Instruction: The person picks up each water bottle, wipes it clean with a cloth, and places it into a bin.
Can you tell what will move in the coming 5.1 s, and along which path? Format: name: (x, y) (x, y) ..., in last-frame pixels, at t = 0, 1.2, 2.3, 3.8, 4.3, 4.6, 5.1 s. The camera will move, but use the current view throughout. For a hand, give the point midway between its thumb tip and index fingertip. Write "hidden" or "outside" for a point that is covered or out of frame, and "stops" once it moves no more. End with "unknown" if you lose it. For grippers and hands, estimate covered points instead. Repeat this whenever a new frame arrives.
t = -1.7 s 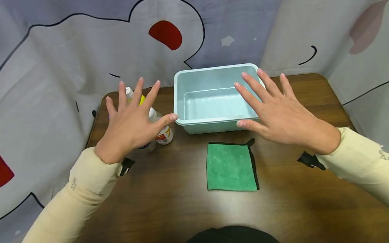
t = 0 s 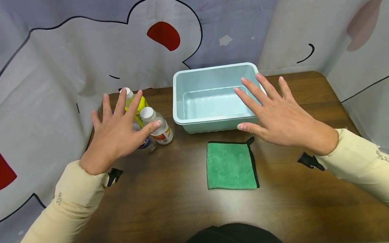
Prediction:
clear bottle with blue cap: (142, 142) (142, 142) (142, 142) (142, 142) (131, 135) (130, 136) (126, 137)
left hand: (148, 106) (127, 112) (126, 126) (132, 127) (135, 131) (134, 131) (131, 133)

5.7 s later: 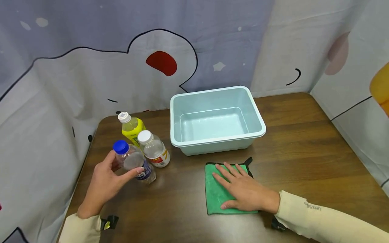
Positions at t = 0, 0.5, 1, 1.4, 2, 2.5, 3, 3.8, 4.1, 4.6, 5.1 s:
clear bottle with blue cap: (137, 164) (141, 167) (145, 170) (148, 171) (150, 173) (152, 173) (158, 171) (174, 170) (179, 169) (190, 167) (201, 167)
green cloth with black trim: (229, 189) (229, 189) (226, 190) (226, 189) (224, 184) (226, 183) (227, 179) (228, 177) (229, 174) (230, 168) (231, 164)
left hand: (135, 159) (140, 163) (143, 168) (147, 168) (148, 169) (150, 170) (157, 169) (172, 168) (179, 167) (192, 164) (202, 163)

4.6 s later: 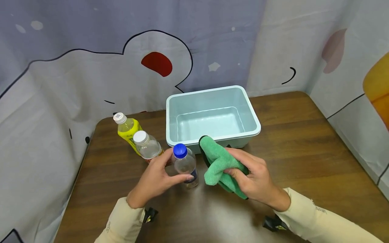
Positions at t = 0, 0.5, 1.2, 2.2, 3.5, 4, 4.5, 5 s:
clear bottle with blue cap: (185, 166) (196, 166) (205, 163) (209, 161) (211, 163) stops
green cloth with black trim: (222, 166) (223, 162) (226, 158) (227, 165) (234, 183) (235, 186) (238, 188) (246, 177)
left hand: (187, 163) (197, 162) (207, 160) (211, 158) stops
right hand: (220, 159) (222, 154) (222, 151) (220, 154) (225, 168) (225, 174) (227, 177) (232, 162)

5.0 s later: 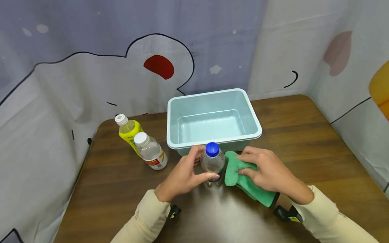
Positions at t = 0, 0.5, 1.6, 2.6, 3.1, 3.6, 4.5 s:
green cloth with black trim: (246, 180) (242, 164) (236, 168) (239, 192) (247, 171) (238, 164) (241, 191)
right hand: (232, 165) (232, 151) (224, 157) (230, 183) (236, 160) (228, 152) (231, 181)

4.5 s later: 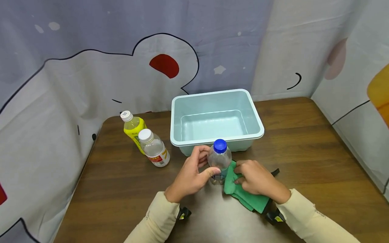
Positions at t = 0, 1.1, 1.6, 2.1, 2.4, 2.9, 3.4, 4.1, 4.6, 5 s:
clear bottle with blue cap: (219, 161) (220, 163) (223, 164) (223, 163) (221, 163) (216, 155) (215, 146) (209, 133) (207, 124) (207, 118)
green cloth with black trim: (242, 190) (238, 159) (243, 185) (246, 192) (249, 189) (249, 182) (250, 180) stops
left hand: (214, 158) (220, 158) (221, 161) (222, 161) (220, 160) (215, 153) (213, 145) (207, 132) (205, 123) (204, 119)
right hand: (233, 179) (230, 150) (236, 170) (240, 179) (243, 178) (246, 170) (251, 168) stops

